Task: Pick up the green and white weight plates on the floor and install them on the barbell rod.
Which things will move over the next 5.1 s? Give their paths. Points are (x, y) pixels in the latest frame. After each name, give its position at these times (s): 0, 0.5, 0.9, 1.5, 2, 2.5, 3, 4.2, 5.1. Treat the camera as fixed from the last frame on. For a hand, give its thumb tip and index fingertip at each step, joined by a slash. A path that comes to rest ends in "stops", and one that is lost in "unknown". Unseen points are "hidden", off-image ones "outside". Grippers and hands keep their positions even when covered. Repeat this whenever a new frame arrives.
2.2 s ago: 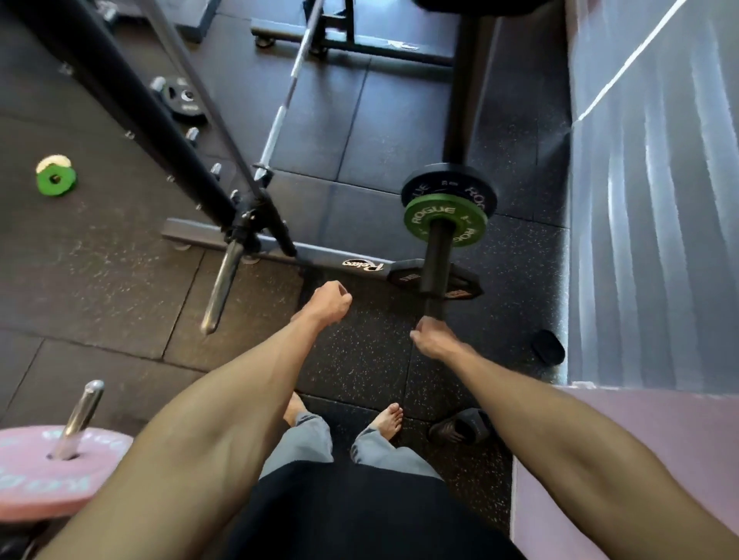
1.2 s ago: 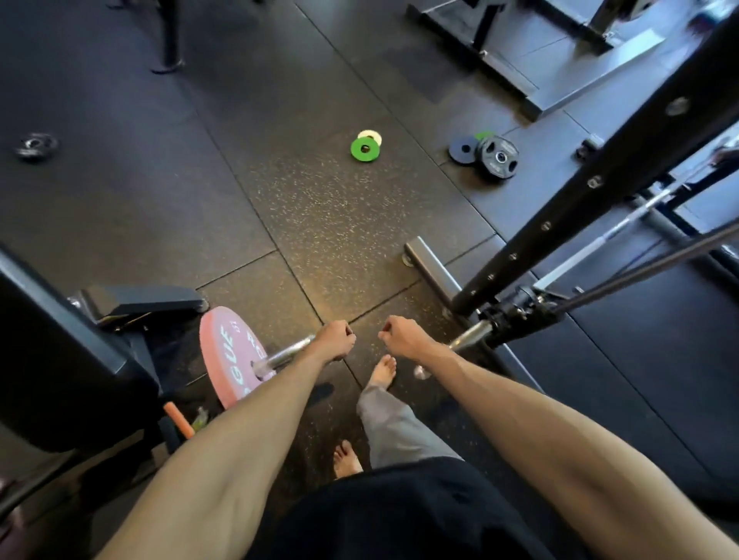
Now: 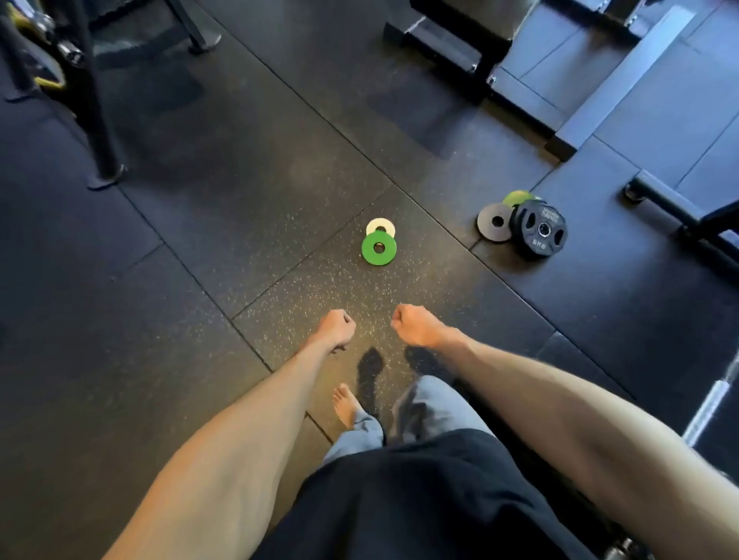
small green weight plate: (379, 248) (379, 248) (379, 248) (379, 248) (382, 248) (401, 248) (445, 262) outside outside
small white weight plate: (380, 229) (380, 229) (380, 229) (380, 229) (383, 229) (394, 228) (453, 243) outside outside
left hand: (347, 323)/(352, 330) (360, 206)/(361, 210) (366, 197)/(366, 202) (365, 229)/(371, 228) (373, 230)/(376, 229) (407, 229)/(403, 226) (459, 242)/(462, 248) outside outside
right hand: (396, 323)/(399, 328) (378, 225)/(379, 235) (372, 205)/(372, 214) (362, 247)/(376, 249) (364, 251)/(376, 253) (400, 247)/(404, 258) (441, 257)/(438, 271) outside outside

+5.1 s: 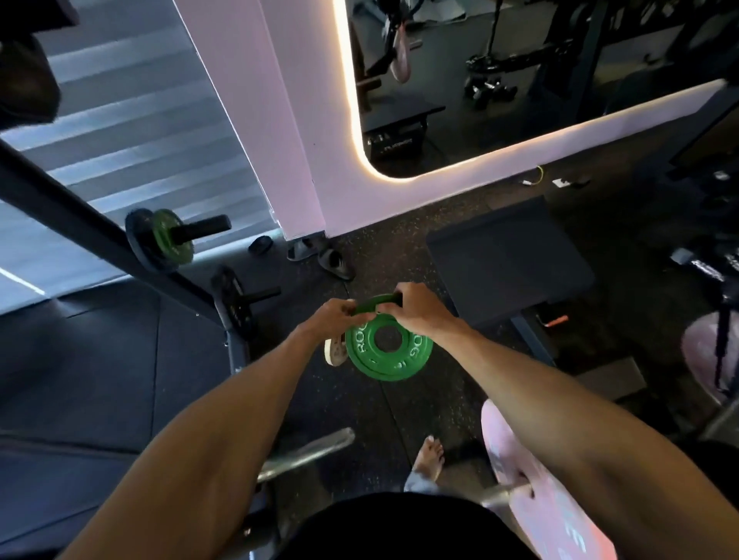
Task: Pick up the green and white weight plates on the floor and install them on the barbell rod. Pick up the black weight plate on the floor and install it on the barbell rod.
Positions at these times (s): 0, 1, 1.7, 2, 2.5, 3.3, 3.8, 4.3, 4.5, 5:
small green weight plate: (388, 339) (301, 245) (238, 241) (226, 248) (186, 262) (179, 256) stops
small white weight plate: (335, 346) (270, 270) (242, 268) (228, 268) (202, 267) (227, 234) (230, 239) (192, 246) stops
left hand: (376, 312)/(366, 318) (277, 225)/(275, 240) (223, 224)/(225, 236) (216, 226)/(219, 238) (193, 243)/(169, 252) (197, 206)/(206, 214) (215, 220)/(215, 224) (185, 227)/(184, 228) (190, 225)/(179, 228) (275, 276)/(278, 283)
right hand: (377, 303)/(395, 306) (273, 219)/(281, 210) (219, 213)/(215, 208) (208, 214)/(194, 217) (179, 226)/(161, 224) (205, 197)/(214, 204) (225, 206)/(219, 203) (189, 206)/(190, 210) (191, 206)/(190, 208) (266, 258)/(267, 259)

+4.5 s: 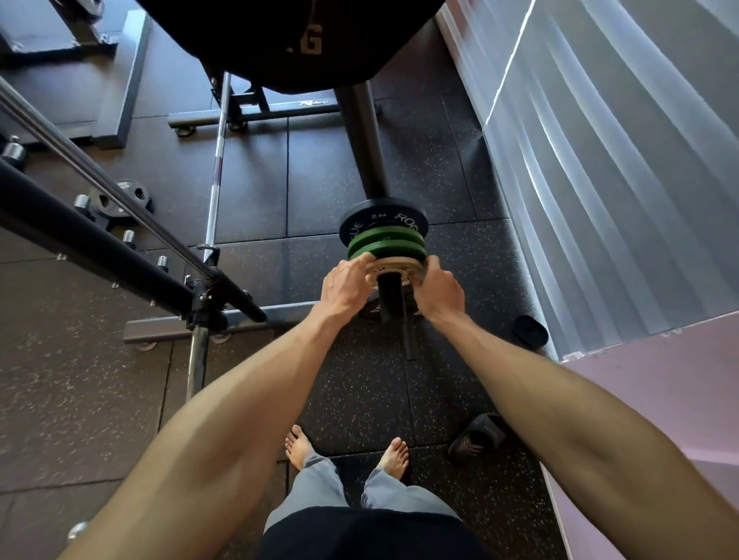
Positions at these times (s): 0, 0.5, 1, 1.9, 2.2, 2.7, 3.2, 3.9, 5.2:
left hand: (372, 273)/(374, 260) (285, 384)/(282, 386) (80, 508)/(83, 514) outside outside outside outside outside (103, 204)/(88, 204)
right hand: (418, 271)/(424, 267) (333, 372)/(344, 370) (84, 486)/(106, 474) outside outside outside outside outside/(2, 146) (141, 183)/(147, 187)

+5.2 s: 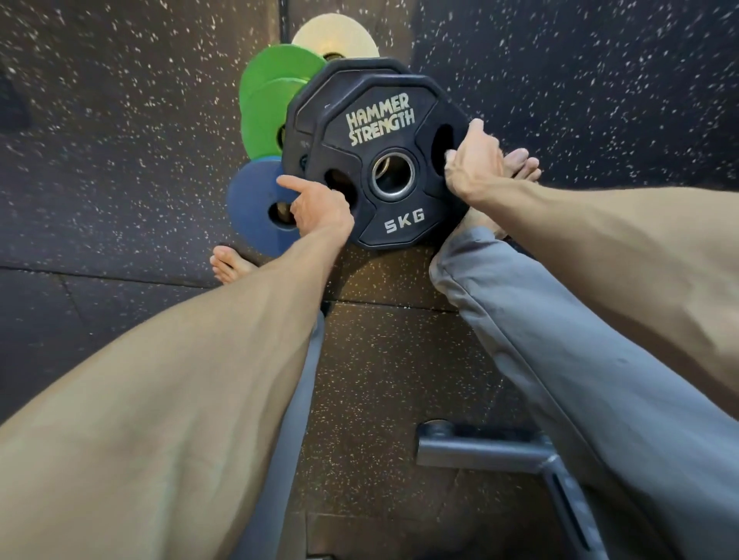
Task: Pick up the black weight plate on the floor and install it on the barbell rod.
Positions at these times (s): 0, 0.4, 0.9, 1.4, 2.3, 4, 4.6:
black 5 kg weight plate: (393, 173) (371, 167) hidden hidden hidden hidden hidden
left hand: (328, 196)/(271, 180) (288, 185)/(263, 174) unknown
right hand: (475, 146)/(478, 145) (473, 141)/(496, 133) unknown

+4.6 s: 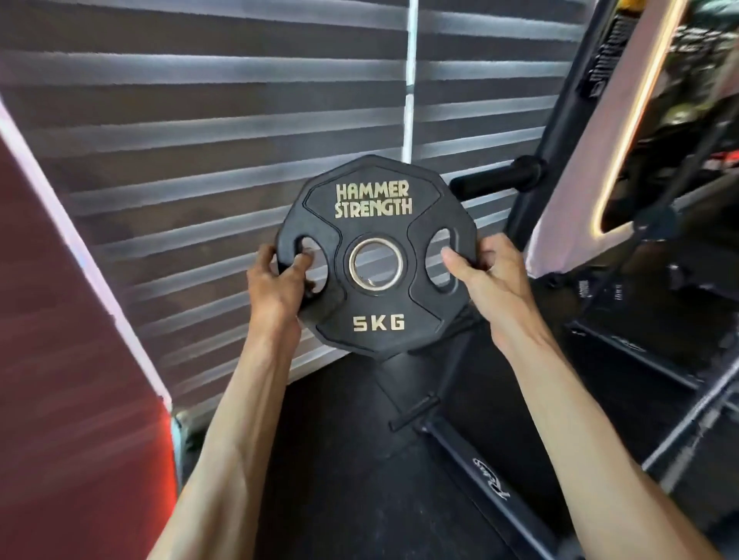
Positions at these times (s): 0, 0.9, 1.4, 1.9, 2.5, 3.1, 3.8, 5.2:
black 5 kg weight plate: (375, 262) (451, 190) (465, 196) (495, 191) (523, 181) (520, 186) (520, 186) hidden
left hand: (311, 250)/(303, 244) (410, 163)/(409, 156) (430, 167)/(426, 161) (461, 166)/(453, 155) (488, 162)/(483, 151) (444, 221)/(444, 220) (460, 412)/(459, 417) outside
right hand: (443, 249)/(463, 253) (494, 187)/(507, 195) (501, 190)/(520, 197) (527, 197)/(549, 192) (553, 191)/(575, 187) (523, 241)/(543, 239) (527, 472)/(518, 477) outside

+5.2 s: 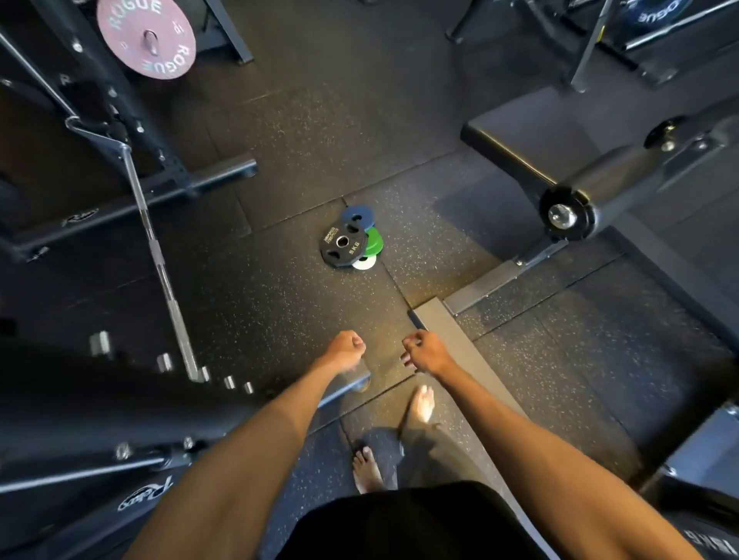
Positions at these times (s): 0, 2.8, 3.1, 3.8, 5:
black 5 kg weight plate: (343, 242) hidden (338, 199) (283, 116) hidden

